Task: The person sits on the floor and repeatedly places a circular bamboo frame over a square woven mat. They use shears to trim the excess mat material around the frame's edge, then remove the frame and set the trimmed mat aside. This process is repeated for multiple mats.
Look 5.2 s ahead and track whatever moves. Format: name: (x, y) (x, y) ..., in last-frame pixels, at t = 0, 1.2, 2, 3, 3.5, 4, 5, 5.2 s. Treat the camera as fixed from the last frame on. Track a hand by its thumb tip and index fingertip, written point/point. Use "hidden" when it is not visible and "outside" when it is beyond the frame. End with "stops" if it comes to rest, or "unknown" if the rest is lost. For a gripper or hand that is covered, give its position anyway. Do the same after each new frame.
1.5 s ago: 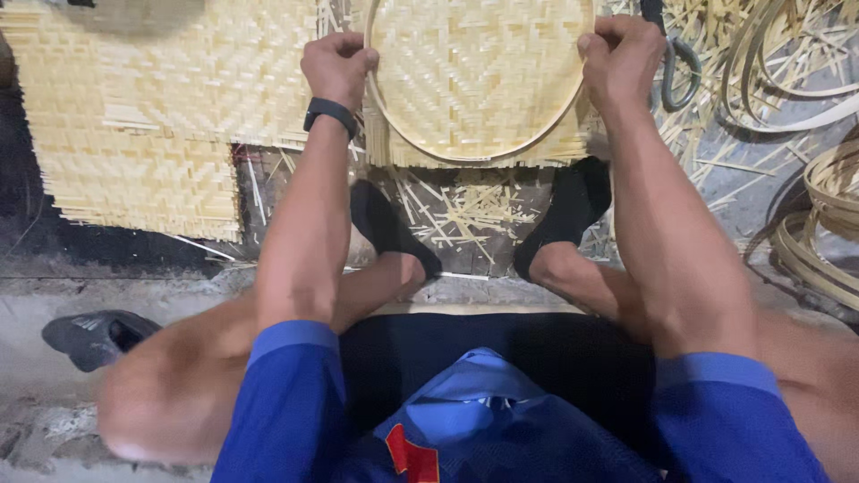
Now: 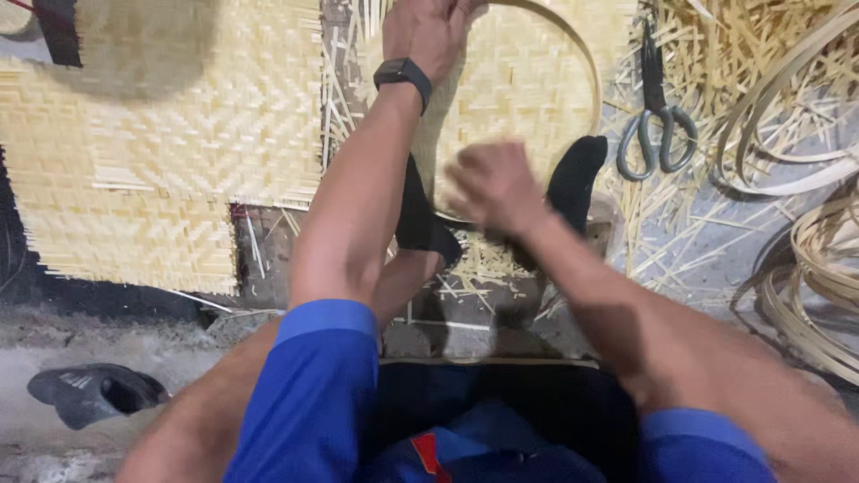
round bamboo hoop: (507, 113) (481, 118) (485, 116) (475, 131) (537, 104) (530, 124) (507, 123) (507, 124)
woven bamboo mat: (507, 113) (483, 117) (473, 123) (477, 133) (540, 104) (532, 125) (506, 123) (506, 124)
round wooden mold with handle: hidden hidden hidden hidden (537, 104) (530, 124) (507, 123) (507, 124)
large metal shears: (655, 114) (655, 114) (655, 114) (655, 114) (655, 114) (655, 114) (662, 147) (637, 185)
left hand: outside outside (369, 54)/(371, 83) (362, 108)/(385, 115) (385, 73)/(410, 68) (492, 151)/(466, 102) (547, 158)/(550, 98) (546, 159)/(551, 103)
right hand: (457, 182)/(459, 151) outside outside (586, 119)/(568, 123) (692, 82)/(639, 78) (543, 123)/(541, 70) (645, 175)/(648, 164) (614, 172)/(610, 172)

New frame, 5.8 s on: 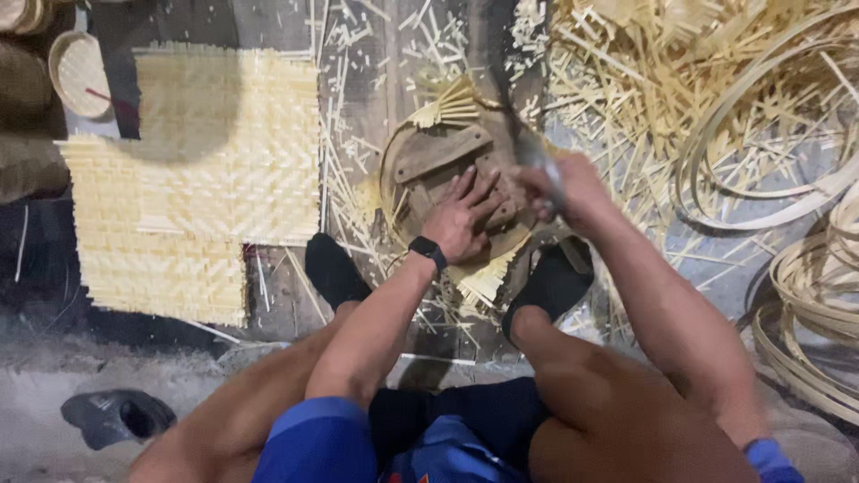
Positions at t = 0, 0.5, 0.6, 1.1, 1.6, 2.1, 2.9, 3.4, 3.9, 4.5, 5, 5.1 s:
round bamboo hoop: (463, 184) (458, 190) (460, 190) (480, 161) (477, 167) (476, 174) (475, 179) (469, 188) (468, 190) (464, 188) (461, 189) (456, 194)
woven bamboo mat: (463, 184) (458, 190) (460, 190) (480, 161) (476, 167) (475, 175) (474, 179) (469, 188) (467, 190) (463, 188) (460, 189) (455, 194)
round wooden mold with handle: (463, 184) (458, 190) (460, 190) (480, 161) (477, 167) (476, 174) (474, 179) (469, 188) (468, 190) (464, 188) (461, 189) (456, 194)
large metal shears: (526, 148) (524, 152) (565, 156) (579, 180) (593, 170) (590, 161) (587, 157) (570, 155) (561, 155) (560, 158) (565, 165) (553, 164)
left hand: (481, 235)/(504, 194) (452, 248)/(489, 224) (458, 247)/(495, 220) (511, 202)/(518, 152) (496, 211)/(518, 163) (480, 233)/(518, 189) (500, 231)/(491, 174) (472, 242)/(493, 193) (511, 200)/(465, 149) (495, 238)/(500, 169) (486, 233)/(483, 180) (507, 209)/(463, 174)
right hand: (515, 171)/(524, 186) (513, 174)/(528, 188) (546, 179)/(565, 189) (581, 200)/(605, 193) (591, 172)/(611, 170) (581, 168)/(613, 157) (579, 172)/(613, 167) (572, 158)/(598, 152) (560, 169)/(587, 138) (574, 162)/(588, 162) (576, 174)/(601, 172) (559, 180)/(591, 156)

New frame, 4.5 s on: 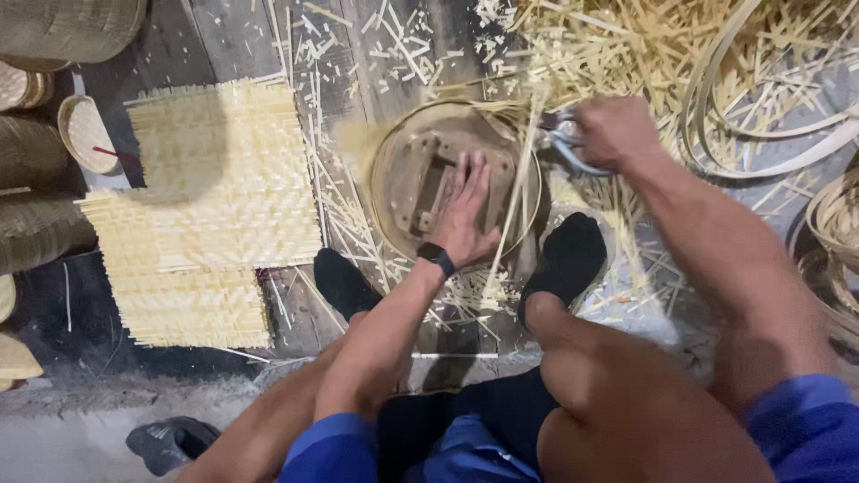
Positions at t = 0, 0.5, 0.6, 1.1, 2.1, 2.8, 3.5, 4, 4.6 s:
large metal shears: (561, 131) (568, 138) (554, 140) (546, 132) (555, 130) (545, 130) (545, 124) (632, 100) (633, 123)
left hand: (497, 229)/(487, 160) (487, 226)/(475, 173) (506, 198)/(457, 169) (512, 211)/(473, 166) (471, 259)/(485, 203) (497, 212)/(455, 157) (490, 232)/(473, 168) (471, 143)/(468, 120) (480, 108)/(470, 102)
right hand: (574, 135)/(591, 131) (578, 147)/(608, 139) (560, 156)/(594, 124) (558, 140)/(586, 111) (571, 140)/(590, 128) (554, 149)/(576, 111) (564, 133)/(576, 125) (619, 137)/(669, 110) (525, 174)/(534, 177)

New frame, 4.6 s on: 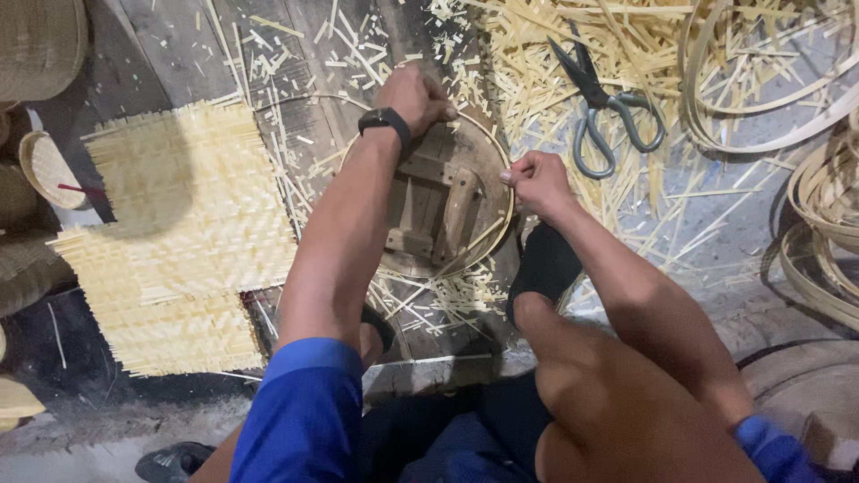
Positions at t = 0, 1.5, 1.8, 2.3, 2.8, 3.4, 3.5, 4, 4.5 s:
round bamboo hoop: (429, 192) (412, 194) (365, 225) (406, 112) hidden hidden hidden hidden hidden
woven bamboo mat: hidden (429, 175) (419, 149) (423, 98) hidden hidden hidden hidden hidden
round wooden mold with handle: (432, 195) (422, 184) (428, 183) (501, 251) (449, 192) (425, 169) (417, 165) stops
woven bamboo mat: (195, 199) (195, 199) (195, 199) (195, 199) (237, 184) (264, 153) (206, 188) (100, 273) (150, 248)
left hand: (451, 110)/(441, 104) (391, 222)/(388, 223) (393, 239)/(370, 210) (358, 175)/(360, 171) (265, 237)/(275, 262) (196, 227)/(203, 232) (141, 257)/(146, 263) (169, 275)/(169, 282) (224, 267)/(226, 268)
right hand: (503, 173)/(512, 175) (480, 197)/(494, 164) (465, 189)/(469, 173) (619, 233)/(576, 205) (527, 165)/(499, 142) (516, 190)/(504, 191) (524, 189)/(511, 196) (536, 182)/(523, 191) (547, 174)/(530, 187)

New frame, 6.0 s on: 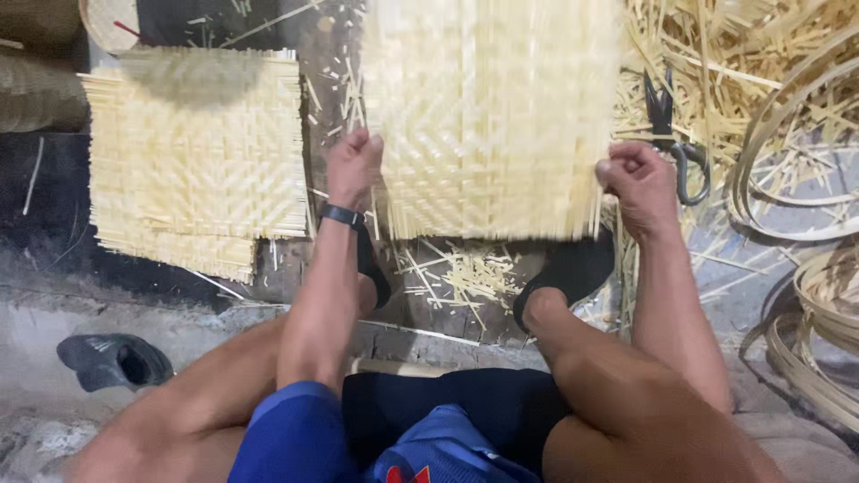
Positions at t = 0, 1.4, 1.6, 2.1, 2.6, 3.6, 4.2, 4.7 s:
woven bamboo mat: (490, 114) (517, 124) (503, 129) (507, 163) stops
round bamboo hoop: hidden hidden hidden hidden hidden (510, 202) (499, 155) (502, 153)
left hand: (382, 137)/(374, 126) (426, 140)/(414, 134) (417, 145)/(400, 151) (525, 207)/(555, 200) (555, 294)/(585, 286) (383, 120)/(384, 153) (406, 133)/(407, 115) (414, 140)/(407, 122)
right hand: (603, 166)/(611, 152) (511, 188)/(520, 141) (612, 165)/(650, 133) (841, 220)/(837, 210) unknown

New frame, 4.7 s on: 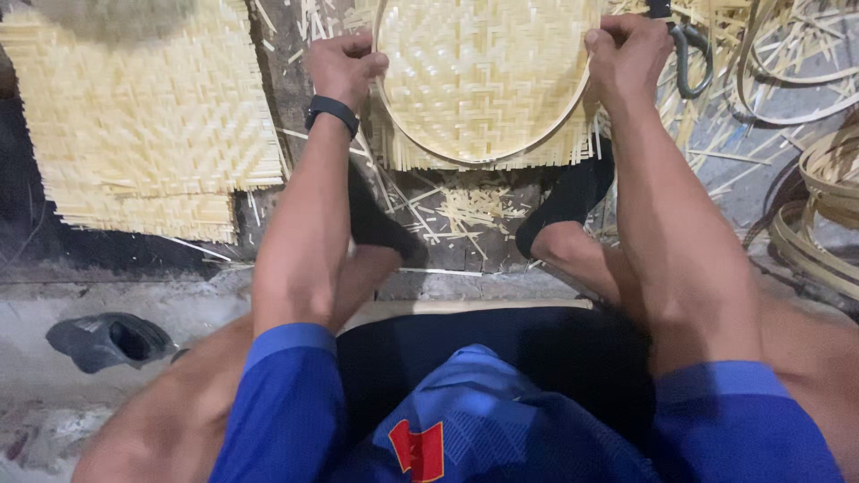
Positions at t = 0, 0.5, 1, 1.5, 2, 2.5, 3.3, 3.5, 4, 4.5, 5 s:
large metal shears: (678, 40) (678, 40) (678, 40) (678, 40) (678, 40) (678, 40) (678, 40) (678, 40) (678, 40) (678, 40) (656, 52)
woven bamboo mat: (486, 70) (486, 70) (504, 41) (491, 43) (492, 47) (485, 60) (475, 86) (465, 55) (491, 61) (510, 86) (496, 82)
round bamboo hoop: (483, 56) (490, 59) (505, 45) (491, 47) (491, 51) (487, 60) (480, 83) (472, 51) (494, 60) (510, 86) (495, 83)
right hand: (598, 33)/(603, 23) (599, 43)/(604, 39) (439, 175)/(436, 118) outside outside outside (506, 44)/(513, 21) (532, 193)/(533, 189) (595, 73)/(582, 76) (659, 54)/(648, 40) (647, 94)/(688, 75)

